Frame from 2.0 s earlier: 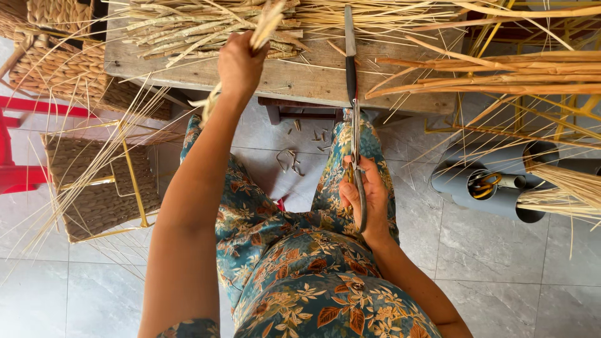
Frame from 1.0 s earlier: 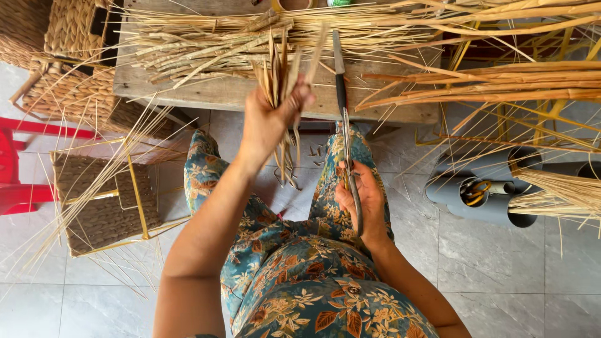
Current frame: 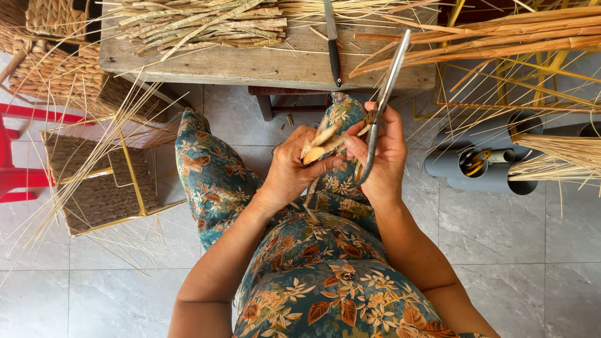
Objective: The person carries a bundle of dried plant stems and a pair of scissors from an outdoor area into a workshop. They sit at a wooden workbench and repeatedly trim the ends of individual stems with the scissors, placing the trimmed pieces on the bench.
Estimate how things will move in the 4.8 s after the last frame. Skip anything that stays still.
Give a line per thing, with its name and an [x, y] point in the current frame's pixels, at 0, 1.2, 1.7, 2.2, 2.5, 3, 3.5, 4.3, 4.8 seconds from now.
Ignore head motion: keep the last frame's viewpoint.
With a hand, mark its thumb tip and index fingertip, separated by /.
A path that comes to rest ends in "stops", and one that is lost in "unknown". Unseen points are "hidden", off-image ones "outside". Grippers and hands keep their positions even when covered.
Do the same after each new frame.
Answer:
large metal scissors: [378, 115] [339, 153] [346, 153] [364, 135] [373, 118] [348, 150] [340, 155] [343, 140] [340, 137]
bundle of short dried stems: [314, 158] [302, 151] [303, 153] [295, 149] [303, 154] [294, 152] [298, 152] [231, 97] [224, 29]
left hand: [335, 160]/[333, 142] [328, 145]/[329, 145] [328, 147]/[330, 146] [319, 144]/[324, 137] [328, 157]/[333, 153] [319, 146]/[321, 142] [323, 148]/[324, 145] [240, 69]/[245, 72] [239, 13]/[229, 11]
right hand: [348, 139]/[370, 106] [327, 175]/[334, 138] [330, 171]/[338, 141] [338, 157]/[358, 123] [342, 142]/[363, 109] [335, 171]/[339, 137] [331, 178]/[333, 145] [335, 155]/[333, 139] [333, 150]/[332, 138]

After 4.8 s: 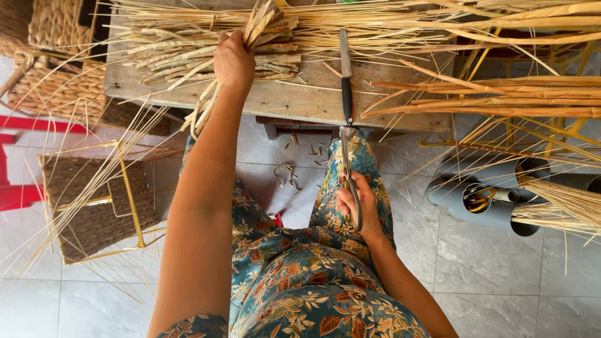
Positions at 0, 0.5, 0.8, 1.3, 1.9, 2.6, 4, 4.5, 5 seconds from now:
large metal scissors: [348, 177] [344, 175] [345, 180] [409, 172] [363, 210] [347, 218] [345, 218] [346, 219] [349, 215]
bundle of short dried stems: [235, 58] [239, 46] [273, 100] [310, 215] [303, 207] [309, 211] [306, 210] [310, 212] [311, 209]
left hand: [251, 43]/[241, 40] [254, 26]/[251, 27] [296, 88]/[299, 75] [337, 212]/[346, 200] [328, 203]/[328, 193] [336, 210]/[337, 208] [330, 208]/[329, 202] [334, 213]/[334, 206] [335, 209]/[334, 204]
right hand: [340, 190]/[340, 176] [336, 190]/[336, 173] [336, 193]/[337, 174] [372, 196]/[398, 164] [344, 229]/[358, 190] [325, 238]/[346, 203] [328, 242]/[344, 198] [327, 243]/[346, 201] [332, 238]/[343, 200]

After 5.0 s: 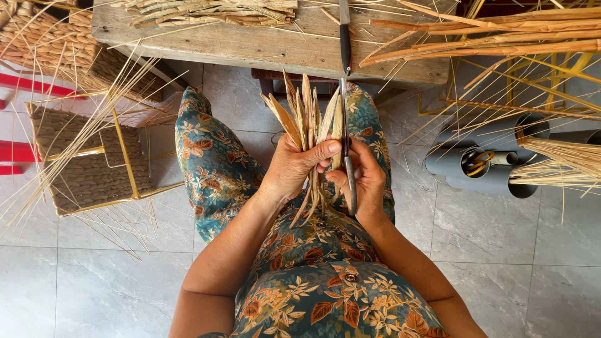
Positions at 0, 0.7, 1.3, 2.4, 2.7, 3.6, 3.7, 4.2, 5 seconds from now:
large metal scissors: [347, 150] [351, 122] [346, 122] [335, 143] [330, 150] [336, 150] [342, 148] [344, 142] [337, 157]
bundle of short dried stems: [308, 146] [231, 6] [246, 9] [294, 151] [295, 153] [298, 157] [298, 157] [297, 157] [293, 156]
left hand: [333, 144]/[332, 141] [246, 1]/[242, 1] outside [317, 135]/[318, 130] [316, 141]/[317, 135] [320, 148]/[322, 141] [320, 148]/[322, 142] [320, 154]/[327, 139] [321, 151]/[318, 140]
right hand: [329, 173]/[341, 136] [340, 132]/[340, 119] [334, 133]/[337, 118] [316, 173]/[342, 128] [311, 176]/[338, 132] [319, 176]/[340, 137] [320, 173]/[341, 135] [337, 169]/[329, 137] [327, 185]/[331, 139]

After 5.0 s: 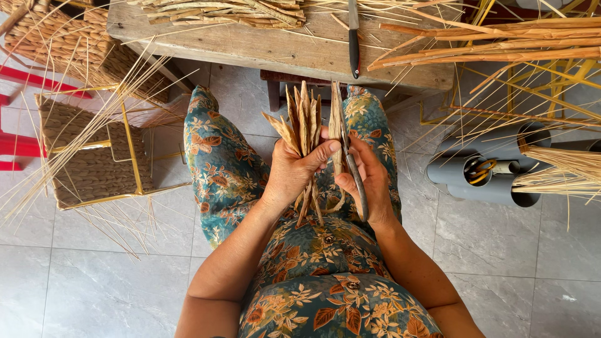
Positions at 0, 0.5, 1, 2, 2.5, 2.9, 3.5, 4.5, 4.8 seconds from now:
large metal scissors: [348, 152] [351, 151] [359, 151] [362, 158] [351, 157] [351, 156] [372, 144] [369, 124] [367, 121]
bundle of short dried stems: [304, 150] [308, 153] [308, 153] [302, 147] [307, 154] [308, 154] [290, 141] [241, 28] [243, 9]
left hand: [333, 146]/[330, 135] [337, 150]/[334, 140] [329, 149]/[341, 136] [331, 147]/[328, 139] [336, 152]/[335, 143] [337, 154]/[338, 145] [317, 136]/[308, 116] [258, 7]/outside outside
right hand: [339, 178]/[342, 136] [338, 176]/[346, 138] [349, 180]/[336, 139] [340, 174]/[361, 136] [331, 178]/[355, 140] [334, 177]/[354, 143] [353, 163]/[364, 133] [361, 128]/[359, 117] [357, 129]/[355, 117]

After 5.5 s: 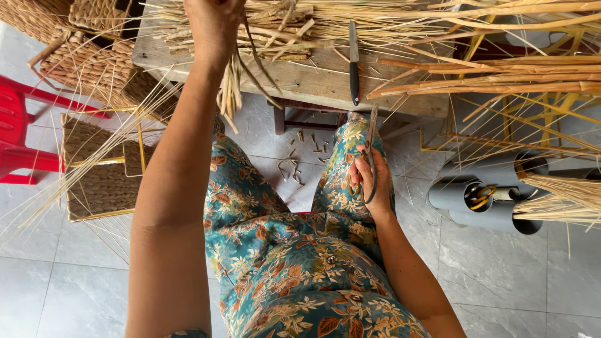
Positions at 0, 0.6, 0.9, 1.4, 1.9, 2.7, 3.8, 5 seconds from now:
large metal scissors: [367, 155] [365, 164] [351, 174] [352, 177] [358, 179] [339, 186] [347, 186] [355, 153]
bundle of short dried stems: [272, 93] [293, 151] [306, 167] [309, 175] [309, 179] [301, 177] [307, 180] [265, 66]
right hand: [358, 159]/[356, 148] [347, 186]/[358, 150] [330, 196]/[348, 153] [329, 201]/[350, 161] [337, 202]/[351, 167] [327, 196]/[345, 173] [330, 207]/[339, 172] [344, 163]/[345, 149]

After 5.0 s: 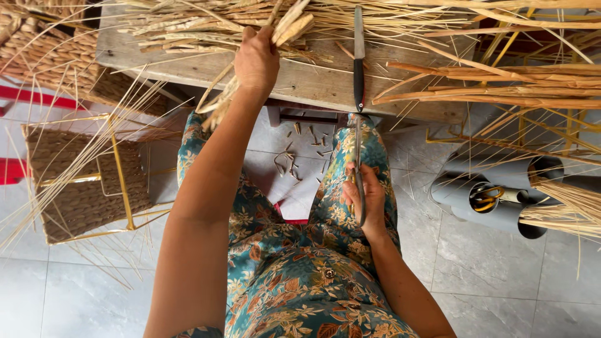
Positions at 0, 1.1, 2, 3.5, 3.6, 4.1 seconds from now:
large metal scissors: [358, 171] [358, 178] [348, 224] [344, 233] [345, 231] [361, 222]
bundle of short dried stems: [255, 64] [199, 37] [298, 223] [297, 229] stops
left hand: [273, 39]/[271, 33] outside/[230, 8] [328, 224]/[329, 209] [329, 227]/[326, 214] stops
right hand: [345, 183]/[347, 165] [343, 190]/[347, 170] [324, 247]/[345, 205] [320, 254]/[344, 218] [321, 253]/[344, 218] [338, 249]/[346, 210]

